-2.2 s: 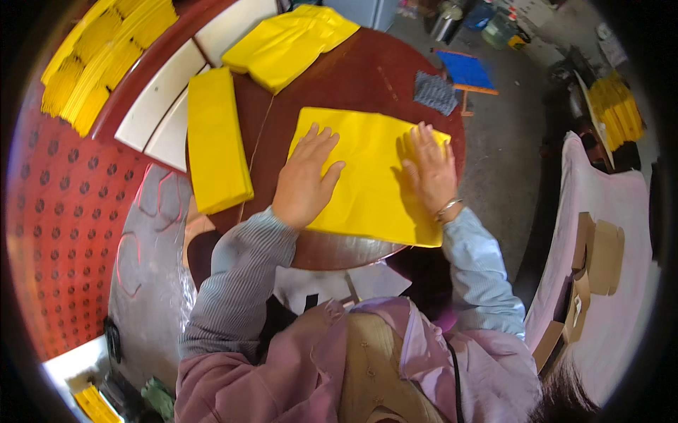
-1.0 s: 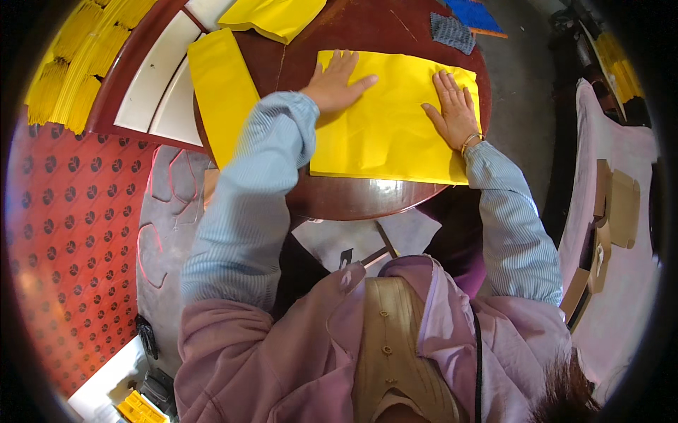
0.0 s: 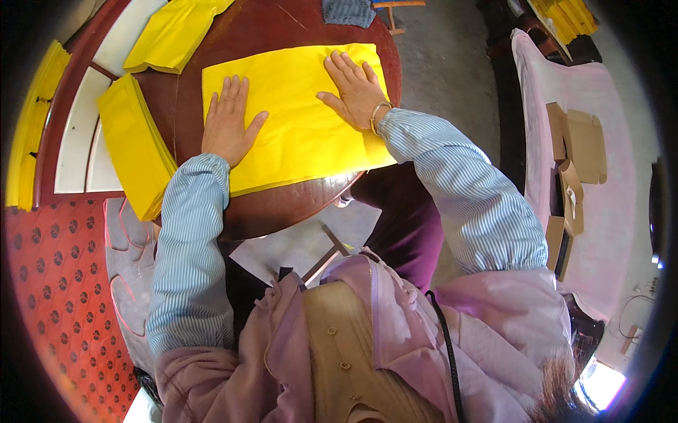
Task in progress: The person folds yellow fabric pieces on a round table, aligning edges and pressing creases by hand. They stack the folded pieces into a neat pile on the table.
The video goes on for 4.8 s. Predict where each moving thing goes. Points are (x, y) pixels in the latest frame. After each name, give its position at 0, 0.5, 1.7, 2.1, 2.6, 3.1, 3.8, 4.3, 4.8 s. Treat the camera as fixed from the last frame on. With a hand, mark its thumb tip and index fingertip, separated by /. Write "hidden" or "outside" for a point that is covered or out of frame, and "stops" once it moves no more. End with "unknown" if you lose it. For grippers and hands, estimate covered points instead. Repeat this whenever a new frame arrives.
wide stack of flat yellow sheets: (295, 114) (295, 114) (295, 114) (295, 114) (295, 114) (295, 114) (279, 100) stops
left hand: (260, 111)/(244, 78) (256, 95)/(245, 61) (226, 113)/(231, 99) (203, 139)/(216, 106) (205, 143)/(205, 129) (198, 137)/(194, 115) (212, 133)/(199, 116) (210, 124)/(208, 110) (213, 119)/(209, 108)
right hand: (318, 95)/(325, 58) (375, 156)/(383, 139) (332, 75)/(320, 59) (334, 77)/(318, 59) (336, 78)/(322, 59) stops

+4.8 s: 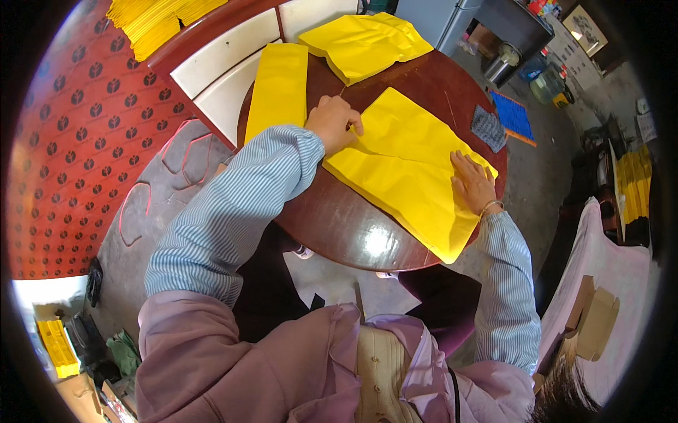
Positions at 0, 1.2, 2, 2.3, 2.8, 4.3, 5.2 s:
left hand: (354, 143)/(356, 133) (386, 150)/(386, 125) (379, 165)/(390, 134) (379, 165)/(390, 136) (402, 182)/(415, 165) (509, 397)/(517, 369) (418, 229)/(428, 228)
right hand: (454, 180)/(452, 155) (454, 184)/(457, 165) (467, 199)/(474, 183) (472, 186)/(478, 174) (524, 289)/(498, 310) (476, 221)/(484, 215) (441, 262)/(444, 251)

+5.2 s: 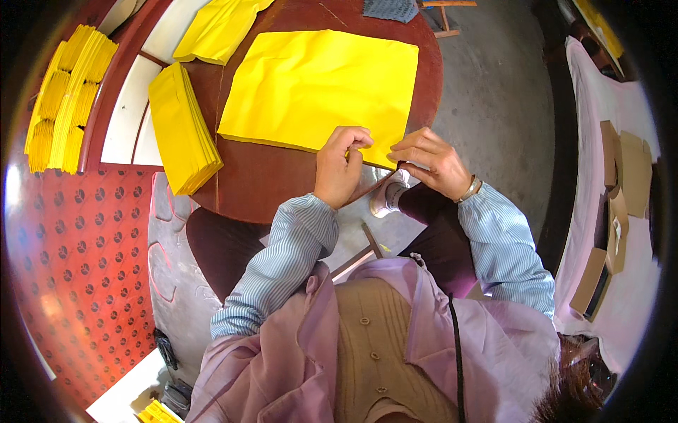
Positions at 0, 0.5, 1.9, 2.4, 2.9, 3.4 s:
left hand: (356, 148)/(365, 141) (366, 160)/(375, 146) (378, 155)/(371, 143) (372, 146)/(370, 141) (371, 154)/(372, 144) (372, 146)/(365, 139)
right hand: (403, 169)/(396, 157) (400, 155)/(397, 148) (398, 148)/(398, 139) (402, 158)/(395, 147) (398, 154)/(398, 145) (397, 152)/(395, 140)

